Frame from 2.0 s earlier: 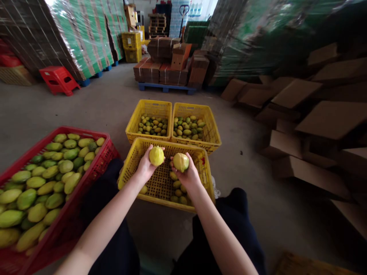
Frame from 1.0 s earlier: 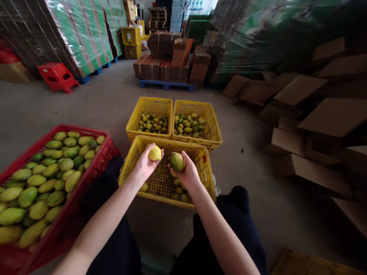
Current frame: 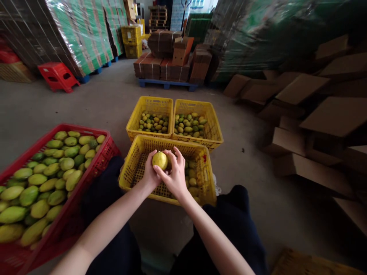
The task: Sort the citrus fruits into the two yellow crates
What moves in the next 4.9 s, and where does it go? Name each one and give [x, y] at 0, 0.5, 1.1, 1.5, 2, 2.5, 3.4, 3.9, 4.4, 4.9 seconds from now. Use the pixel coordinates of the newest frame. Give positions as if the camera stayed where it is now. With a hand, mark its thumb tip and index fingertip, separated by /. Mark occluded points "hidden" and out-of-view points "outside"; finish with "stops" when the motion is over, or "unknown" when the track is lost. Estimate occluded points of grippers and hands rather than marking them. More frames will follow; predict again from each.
yellow lemon: [159, 160] [167, 162] [169, 162] [170, 159] [175, 160] [177, 159] [173, 153] [176, 155] [178, 160] [183, 162]
green and yellow lemon: [170, 156] [160, 154] [154, 160] [155, 159] [159, 152] [161, 151] [158, 153] [157, 150] [152, 153] [153, 152]
left hand: [157, 151]/[165, 153] [153, 147]/[164, 146] [150, 148]/[157, 155] [148, 143]/[159, 154] [156, 147]/[162, 148] [160, 145]/[164, 142] [157, 144]/[156, 144] [159, 143]/[157, 145] [150, 142]/[156, 145] [151, 141]/[159, 143]
right hand: [155, 166]/[163, 152] [159, 168]/[167, 152] [163, 167]/[166, 150] [165, 165]/[167, 151] [177, 152]/[172, 156] [176, 153]/[178, 156] [175, 156]/[177, 148] [176, 154]/[175, 153] [184, 153]/[173, 149] [189, 149]/[178, 150]

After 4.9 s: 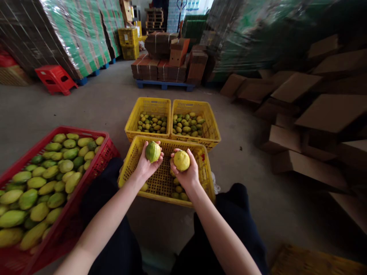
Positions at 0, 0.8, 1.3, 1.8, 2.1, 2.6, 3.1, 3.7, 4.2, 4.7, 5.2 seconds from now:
yellow lemon: [182, 160] [178, 163] [178, 165] [160, 184] [141, 109] hidden hidden hidden hidden hidden hidden
green and yellow lemon: [153, 152] [155, 158] [155, 159] [138, 151] [137, 151] [156, 170] [196, 116] hidden hidden hidden hidden
greenish-yellow lemon: hidden hidden hidden hidden hidden hidden hidden hidden hidden [182, 150] [212, 165]
left hand: [150, 141]/[158, 142] [152, 150]/[155, 146] [153, 151]/[154, 148] [135, 145]/[135, 139] [133, 146]/[136, 139] [154, 165]/[158, 165] [183, 122]/[183, 126] [146, 172]/[146, 175] [148, 178]/[146, 173] [158, 176]/[156, 175] [172, 182]/[172, 181]
right hand: [187, 148]/[176, 150] [185, 151]/[177, 152] [184, 151]/[180, 155] [161, 170]/[158, 168] [168, 134]/[161, 133] [183, 167]/[176, 171] [189, 168]/[184, 169] [180, 185]/[180, 184] [174, 172]/[171, 171] [179, 154]/[186, 148] [215, 162]/[214, 160]

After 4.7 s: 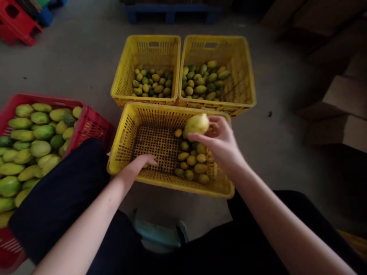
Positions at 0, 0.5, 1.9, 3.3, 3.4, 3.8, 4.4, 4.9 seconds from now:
greenish-yellow lemon: [197, 125] [251, 151] [195, 143] [261, 161] [263, 166] [266, 165] [212, 149] [210, 141]
smooth yellow lemon: hidden hidden [146, 138] [193, 144] [195, 148] [196, 148] [177, 141] [153, 128]
left hand: [160, 152]/[158, 152] [177, 159]/[177, 158] [152, 135]/[159, 126] [207, 176]/[206, 122] [207, 179]/[210, 124] [204, 176]/[212, 125] [182, 135]/[177, 133] [156, 101]/[167, 116]
right hand: [190, 133]/[203, 121] [258, 147]/[255, 143] [193, 138]/[196, 130] [212, 178]/[262, 129] [214, 178]/[264, 132] [217, 178]/[268, 130] [228, 124]/[203, 143] [225, 132]/[204, 140]

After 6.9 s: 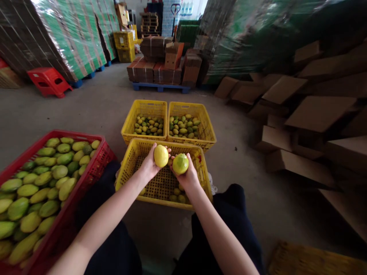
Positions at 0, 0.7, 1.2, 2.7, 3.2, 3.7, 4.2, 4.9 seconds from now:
greenish-yellow lemon: [181, 163] [179, 164] [179, 165] [180, 163] [185, 179] [186, 174] [182, 167] [181, 162]
smooth yellow lemon: [161, 156] [159, 157] [155, 157] [156, 156] [160, 173] [162, 172] [162, 161] [159, 160]
left hand: [156, 144]/[166, 147] [154, 145]/[161, 147] [152, 151]/[156, 147] [153, 146]/[161, 145] [162, 157]/[171, 169] [164, 154]/[171, 165] [157, 155]/[164, 155] [155, 155]/[160, 154]
right hand: [186, 150]/[180, 155] [184, 150]/[176, 154] [182, 151]/[177, 157] [181, 155]/[177, 156] [190, 160]/[179, 174] [187, 156]/[180, 165] [186, 161]/[181, 158] [185, 156]/[178, 158]

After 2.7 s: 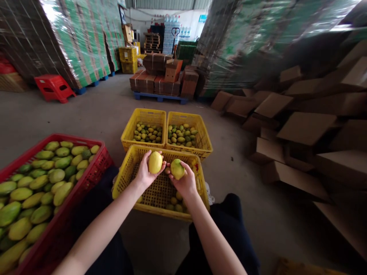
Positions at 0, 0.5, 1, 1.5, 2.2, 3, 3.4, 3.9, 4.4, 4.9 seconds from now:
greenish-yellow lemon: [178, 169] [182, 184] [183, 179] [180, 174] [179, 169] [187, 166] [183, 166] [182, 166] [182, 165] [172, 176]
smooth yellow lemon: [155, 162] [158, 178] [160, 177] [160, 167] [157, 166] [170, 166] [169, 165] [168, 163] [167, 162] [158, 164]
left hand: [152, 152]/[160, 152] [161, 162]/[169, 174] [163, 159]/[169, 170] [155, 161]/[162, 162] [153, 161]/[158, 160] [174, 177]/[172, 157] [171, 174]/[175, 156] [172, 174]/[174, 153] [173, 173]/[173, 153] [156, 154]/[162, 165]
right hand: [178, 161]/[175, 162] [187, 166]/[176, 179] [184, 162]/[177, 170] [184, 168]/[178, 165] [182, 163]/[176, 164] [178, 172]/[189, 160] [175, 170]/[185, 158] [173, 170]/[183, 159] [173, 169]/[184, 159] [173, 162]/[164, 173]

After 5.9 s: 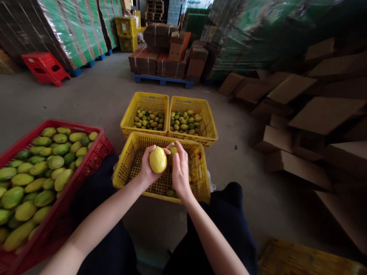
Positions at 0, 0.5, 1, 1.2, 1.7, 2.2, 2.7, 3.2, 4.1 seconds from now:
greenish-yellow lemon: [173, 151] [163, 150] [152, 156] [154, 158] [153, 152] [152, 150] [157, 153] stops
smooth yellow lemon: [158, 160] [154, 162] [170, 158] [172, 159] [173, 157] [176, 156] [183, 154] [184, 155] [179, 155]
left hand: [155, 146]/[164, 152] [152, 142]/[169, 146] [151, 139]/[158, 142] [154, 143]/[161, 146] [148, 135]/[152, 142] [150, 139]/[153, 139] [152, 142]/[159, 139] [153, 139]/[158, 131] [155, 140]/[158, 131]
right hand: [176, 154]/[174, 143] [149, 169]/[156, 150] [167, 162]/[173, 149] [170, 164]/[173, 153] [164, 163]/[179, 150] [177, 154]/[176, 152] [189, 147]/[183, 141] [194, 145]/[187, 139] [185, 146]/[183, 142]

